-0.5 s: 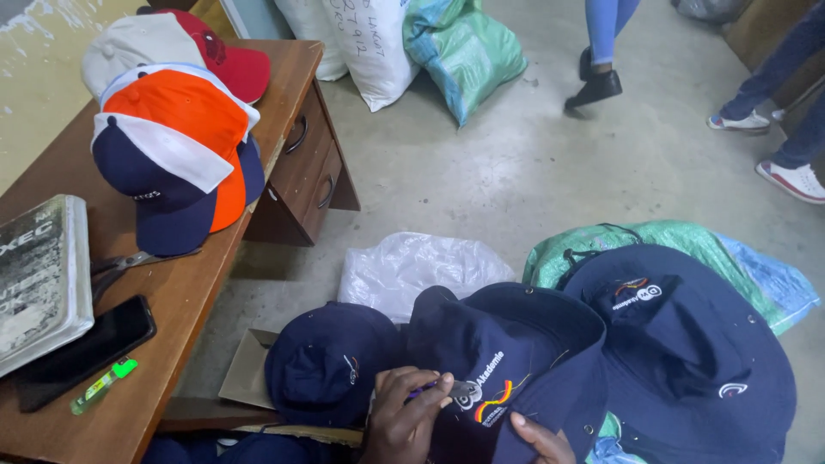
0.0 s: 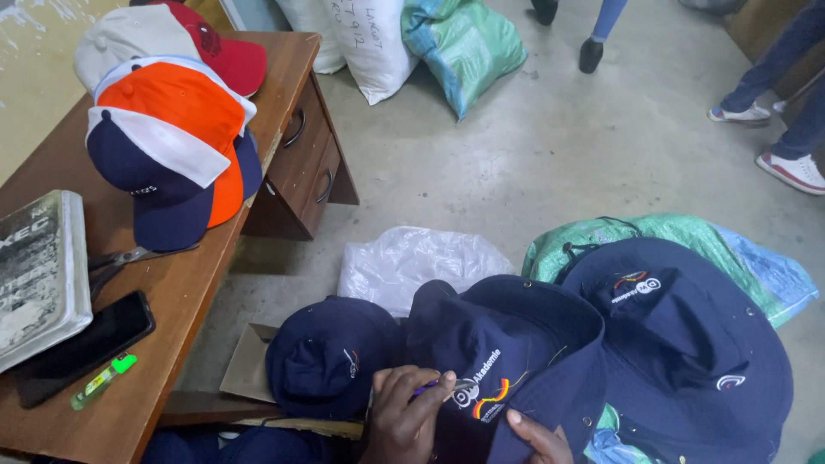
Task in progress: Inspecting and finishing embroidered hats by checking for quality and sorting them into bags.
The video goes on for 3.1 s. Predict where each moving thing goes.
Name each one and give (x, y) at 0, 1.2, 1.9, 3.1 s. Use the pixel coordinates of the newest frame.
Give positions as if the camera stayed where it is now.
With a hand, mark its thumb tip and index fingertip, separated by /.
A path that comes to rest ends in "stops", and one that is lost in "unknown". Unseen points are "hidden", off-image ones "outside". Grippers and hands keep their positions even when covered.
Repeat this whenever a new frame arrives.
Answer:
small purple thread snips: (436, 385) (457, 391) (461, 384) hidden
left hand: (445, 386)/(453, 381) (451, 396)/(459, 384) (457, 390)/(458, 380) (471, 401)/(465, 386)
right hand: (508, 440)/(511, 419) (502, 412)/(501, 385) (498, 407)/(497, 382) (506, 395)/(505, 366)

